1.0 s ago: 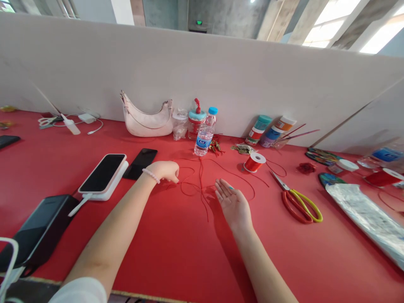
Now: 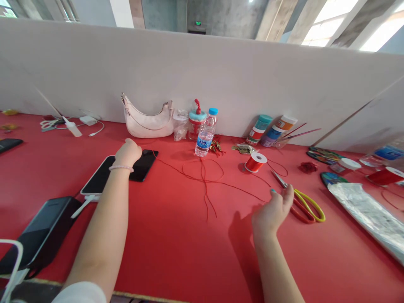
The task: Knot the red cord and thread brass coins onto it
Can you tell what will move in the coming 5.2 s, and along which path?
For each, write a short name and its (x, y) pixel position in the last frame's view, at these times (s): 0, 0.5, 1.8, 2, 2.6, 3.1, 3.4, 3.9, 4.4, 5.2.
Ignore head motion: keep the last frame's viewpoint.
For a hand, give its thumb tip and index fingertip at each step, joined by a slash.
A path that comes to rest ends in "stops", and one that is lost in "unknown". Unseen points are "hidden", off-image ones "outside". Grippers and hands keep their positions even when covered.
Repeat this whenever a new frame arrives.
red cord: (205, 181) (205, 180) (201, 172) stops
left hand: (144, 147)/(136, 146) (183, 165)/(180, 154) (192, 168)/(190, 155) (195, 169)/(195, 155) (196, 172)/(201, 162) (194, 172)/(198, 162) (194, 172)/(198, 162) (193, 171)/(187, 157) (194, 174)/(189, 160) (193, 174)/(190, 161)
right hand: (272, 192)/(289, 183) (220, 192)/(229, 182) (206, 183)/(214, 163) (201, 187)/(206, 161) unknown

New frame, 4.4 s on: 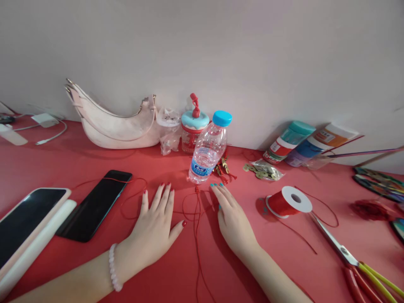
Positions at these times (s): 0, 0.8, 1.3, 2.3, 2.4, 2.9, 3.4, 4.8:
left hand: (182, 219)/(177, 192) (181, 220)/(179, 193) (180, 220)/(177, 192) (180, 221)/(184, 196) (179, 221)/(184, 198) (181, 222)/(180, 196) (181, 221)/(182, 196) (180, 221)/(185, 195)
right hand: (223, 208)/(210, 185) (203, 215)/(211, 189) (202, 215)/(211, 190) (201, 216)/(207, 191) (200, 216)/(207, 192) (200, 215)/(208, 191) (199, 216)/(206, 191) (200, 217)/(204, 194)

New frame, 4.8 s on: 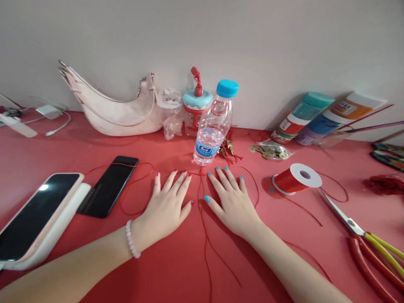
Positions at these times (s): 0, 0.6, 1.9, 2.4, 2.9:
left hand: (188, 199)/(191, 177) (187, 200)/(190, 177) (187, 200)/(189, 181) (174, 197)/(184, 184) (161, 208)/(169, 210)
right hand: (206, 196)/(209, 175) (206, 196)/(210, 176) (205, 205)/(199, 194) (198, 245)/(186, 243) (200, 227)/(188, 226)

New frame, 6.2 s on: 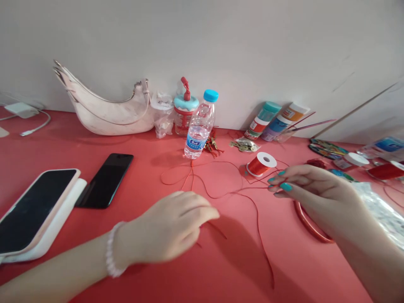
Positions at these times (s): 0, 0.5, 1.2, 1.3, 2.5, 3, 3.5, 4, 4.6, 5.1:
right hand: (279, 184)/(278, 179) (246, 220)/(238, 224) (243, 231)/(243, 242) (244, 235)/(240, 243) (191, 217)/(192, 202) (180, 213)/(186, 196) (180, 213)/(186, 197) (180, 212)/(184, 197) (178, 220)/(176, 200) (182, 208)/(188, 181)

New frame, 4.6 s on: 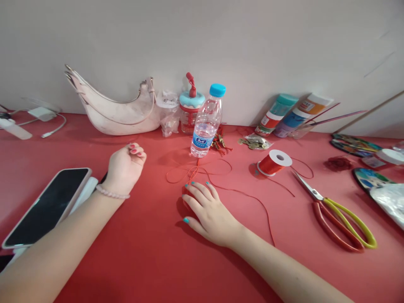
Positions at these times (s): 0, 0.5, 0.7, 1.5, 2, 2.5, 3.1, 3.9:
left hand: (137, 149)/(129, 146) (172, 171)/(167, 156) (170, 169)/(159, 152) (174, 174)/(160, 156) (180, 181)/(175, 159) (184, 187)/(188, 167) (183, 185)/(185, 163) (184, 183)/(185, 163)
right hand: (185, 219)/(183, 199) (189, 207)/(194, 180) (190, 207)/(197, 179) (215, 179)/(232, 166) (216, 177)/(224, 163) stops

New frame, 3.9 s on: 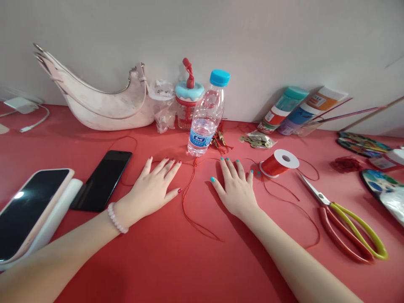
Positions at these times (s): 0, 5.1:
red cord: (193, 173) (196, 185)
left hand: (179, 186)/(181, 163) (194, 219)/(187, 203)

